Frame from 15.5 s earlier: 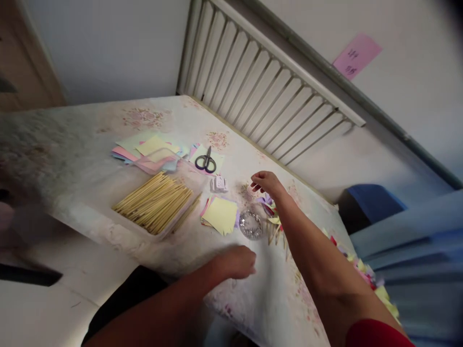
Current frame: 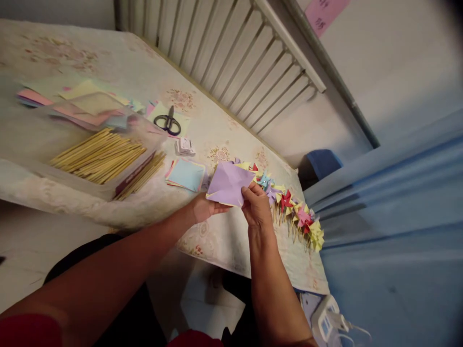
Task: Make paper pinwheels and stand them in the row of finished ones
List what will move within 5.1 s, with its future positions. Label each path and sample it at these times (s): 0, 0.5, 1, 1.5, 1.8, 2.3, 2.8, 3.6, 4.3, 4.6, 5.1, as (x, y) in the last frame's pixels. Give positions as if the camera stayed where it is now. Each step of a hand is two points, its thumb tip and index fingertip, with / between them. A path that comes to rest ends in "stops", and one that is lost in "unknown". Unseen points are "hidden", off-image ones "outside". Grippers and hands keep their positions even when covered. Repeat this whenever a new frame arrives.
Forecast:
purple and yellow paper squares: (230, 184) (232, 218) (232, 224) (230, 231) stops
left hand: (223, 189)/(228, 192) (232, 194)/(240, 209) (235, 215)/(231, 214) (221, 211)/(222, 212) (219, 206)/(219, 209) (228, 219)/(227, 219) (227, 218)/(226, 211) stops
right hand: (241, 189)/(243, 186) (240, 221)/(242, 214) (241, 228)/(243, 217) (252, 218)/(249, 211) (238, 209)/(233, 206) (232, 210)/(232, 209) (231, 208)/(231, 207) (234, 203)/(233, 202) (236, 199)/(234, 200) (240, 199)/(236, 199) (231, 240)/(231, 223)

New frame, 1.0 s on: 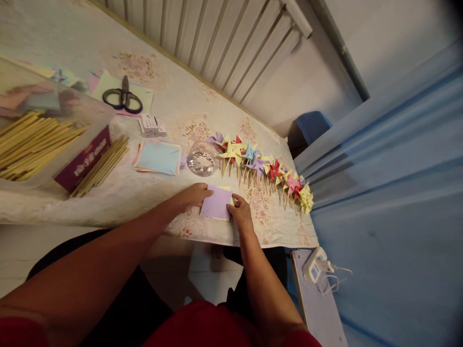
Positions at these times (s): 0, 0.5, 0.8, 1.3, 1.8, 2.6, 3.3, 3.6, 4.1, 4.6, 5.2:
left hand: (218, 193)/(215, 193) (204, 192)/(205, 193) (200, 187)/(202, 190) (212, 199)/(212, 198) (211, 197)/(210, 191) (210, 197)/(211, 193) (209, 197)/(209, 192) (209, 197)/(209, 193) (209, 197)/(209, 193) (208, 192)/(212, 185) (228, 201)/(227, 188)
right hand: (228, 205)/(230, 194) (238, 194)/(234, 187) (223, 187)/(218, 185) (217, 189)/(217, 188) (215, 187)/(216, 186) (219, 182)/(218, 181) (221, 178)/(219, 178) (224, 177)/(221, 177) (218, 218)/(216, 202) (213, 223)/(213, 203) (214, 223)/(213, 205)

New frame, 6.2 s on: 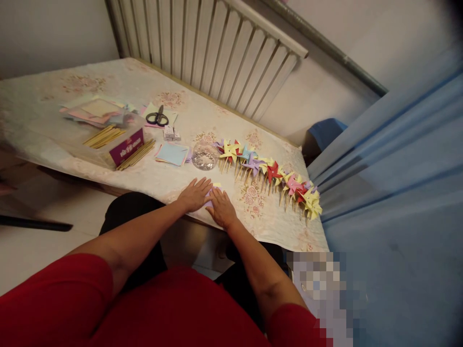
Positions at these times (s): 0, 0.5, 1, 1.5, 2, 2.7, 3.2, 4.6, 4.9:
left hand: (213, 197)/(215, 186) (212, 197)/(214, 185) (212, 197)/(214, 185) (211, 196)/(213, 186) (211, 196)/(213, 185) (209, 198)/(212, 187) (208, 198)/(211, 187) (202, 199)/(204, 184) (201, 202)/(204, 185)
right hand: (206, 208)/(209, 193) (209, 214)/(214, 200) (218, 221)/(220, 209) (202, 205)/(208, 190) (205, 202)/(211, 188) (206, 199)/(214, 186) (221, 203)/(230, 189) (206, 213)/(211, 197) (206, 213)/(210, 197)

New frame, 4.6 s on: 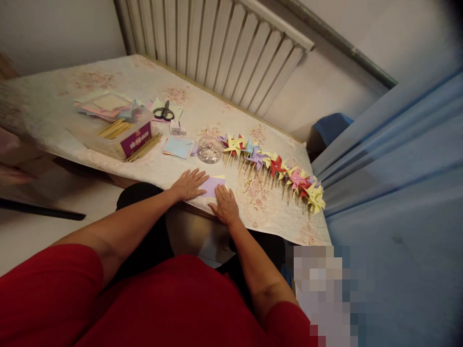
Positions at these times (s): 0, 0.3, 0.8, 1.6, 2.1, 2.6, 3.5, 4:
left hand: (206, 191)/(208, 177) (205, 194)/(208, 178) (199, 182)/(202, 174) stops
right hand: (209, 204)/(215, 189) (210, 204)/(214, 189) (210, 195)/(210, 192) stops

